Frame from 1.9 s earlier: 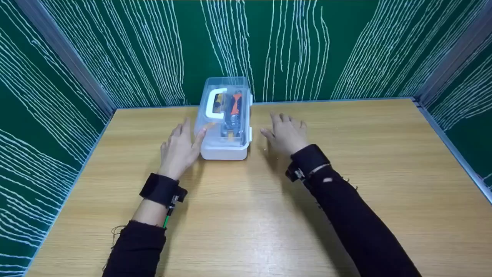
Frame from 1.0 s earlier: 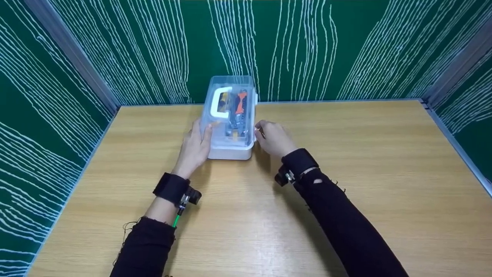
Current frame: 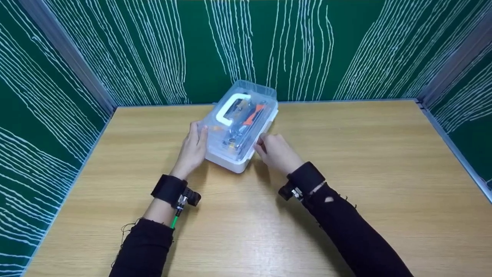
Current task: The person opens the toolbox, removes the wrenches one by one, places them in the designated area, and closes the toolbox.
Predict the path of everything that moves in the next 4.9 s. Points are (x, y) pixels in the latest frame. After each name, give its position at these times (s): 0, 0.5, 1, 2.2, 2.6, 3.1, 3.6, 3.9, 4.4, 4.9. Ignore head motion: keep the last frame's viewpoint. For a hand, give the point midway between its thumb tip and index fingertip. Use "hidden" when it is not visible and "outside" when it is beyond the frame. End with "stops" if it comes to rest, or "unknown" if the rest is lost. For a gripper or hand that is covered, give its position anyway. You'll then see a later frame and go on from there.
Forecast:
white plastic toolbox with clear lid: (239, 127) (248, 134) (253, 141) (254, 144) (254, 144) (256, 145) (262, 149) (264, 150) stops
left hand: (215, 123) (217, 123) (220, 124) (229, 152) (227, 156) (227, 156) (228, 155) stops
right hand: (264, 145) (261, 156) (259, 173) (293, 111) (295, 110) (299, 113) (310, 123) (314, 131) (318, 139) (319, 121)

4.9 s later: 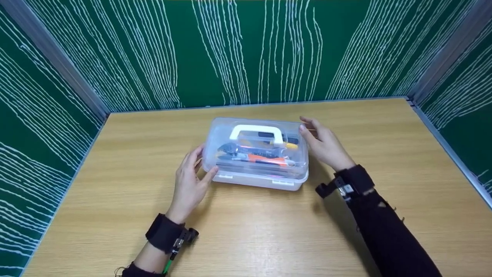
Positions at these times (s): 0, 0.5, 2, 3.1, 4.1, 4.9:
white plastic toolbox with clear lid: (256, 154) (256, 155) (269, 165) (257, 173) (261, 175) (262, 175)
left hand: (221, 155) (221, 155) (234, 142) (237, 141) (240, 144) (271, 180)
right hand: (310, 121) (306, 123) (321, 168) (300, 195) (299, 186) (307, 165)

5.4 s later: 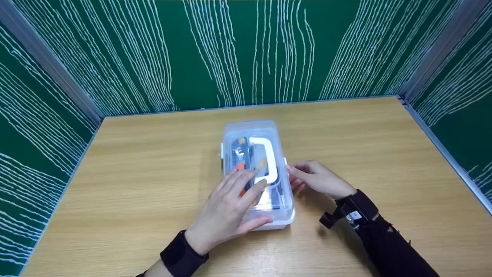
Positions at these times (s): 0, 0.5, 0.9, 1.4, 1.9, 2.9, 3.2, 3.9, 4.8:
left hand: (279, 200) (280, 202) (279, 202) (279, 202) (280, 202) (281, 202) (282, 202) (305, 202) (308, 202)
right hand: (295, 172) (292, 170) (292, 170) (293, 170) (295, 171) (298, 169) (299, 168) (304, 166) (308, 169)

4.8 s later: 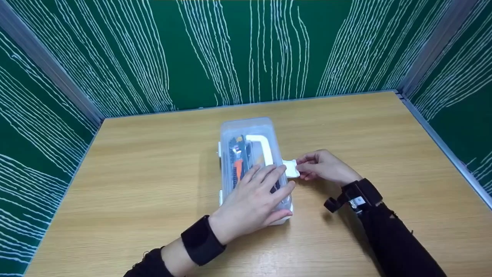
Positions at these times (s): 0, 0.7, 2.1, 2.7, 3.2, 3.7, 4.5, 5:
white plastic toolbox with clear lid: (254, 172) (254, 172) (254, 173) (254, 173) (254, 173) (263, 170) (270, 168) (270, 167)
left hand: (303, 197) (303, 197) (235, 159) (237, 163) (237, 162) (246, 161) (250, 160) (265, 165)
right hand: (305, 165) (298, 172) (292, 161) (292, 161) (291, 160) (299, 155) (306, 150) (306, 149)

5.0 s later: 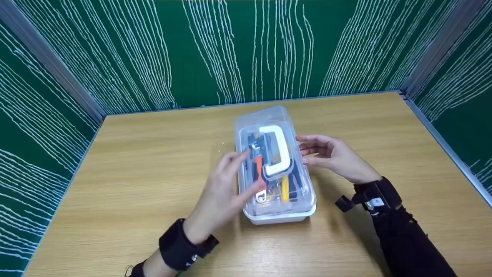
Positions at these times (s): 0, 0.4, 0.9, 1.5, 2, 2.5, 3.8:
left hand: (268, 164) (310, 187) (315, 182) (313, 183) (308, 182) (303, 183) (278, 178)

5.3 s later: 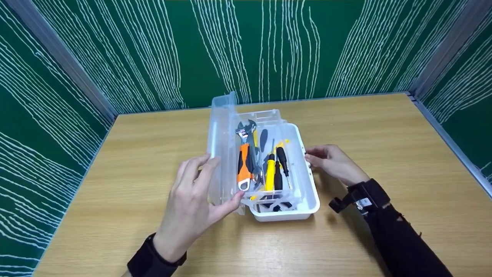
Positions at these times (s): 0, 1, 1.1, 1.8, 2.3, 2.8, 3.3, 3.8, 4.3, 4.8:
white plastic toolbox with clear lid: (267, 165) (261, 167) (259, 167) (256, 168) (254, 168) (253, 169) (258, 163) stops
left hand: (242, 176) (217, 180) (214, 181) (202, 187) (200, 195) (200, 198) (208, 192) (211, 196) (211, 196) (191, 189)
right hand: (313, 154) (313, 153) (313, 153) (313, 152) (313, 153) (313, 153) (319, 147) (321, 146) (321, 146) (322, 142)

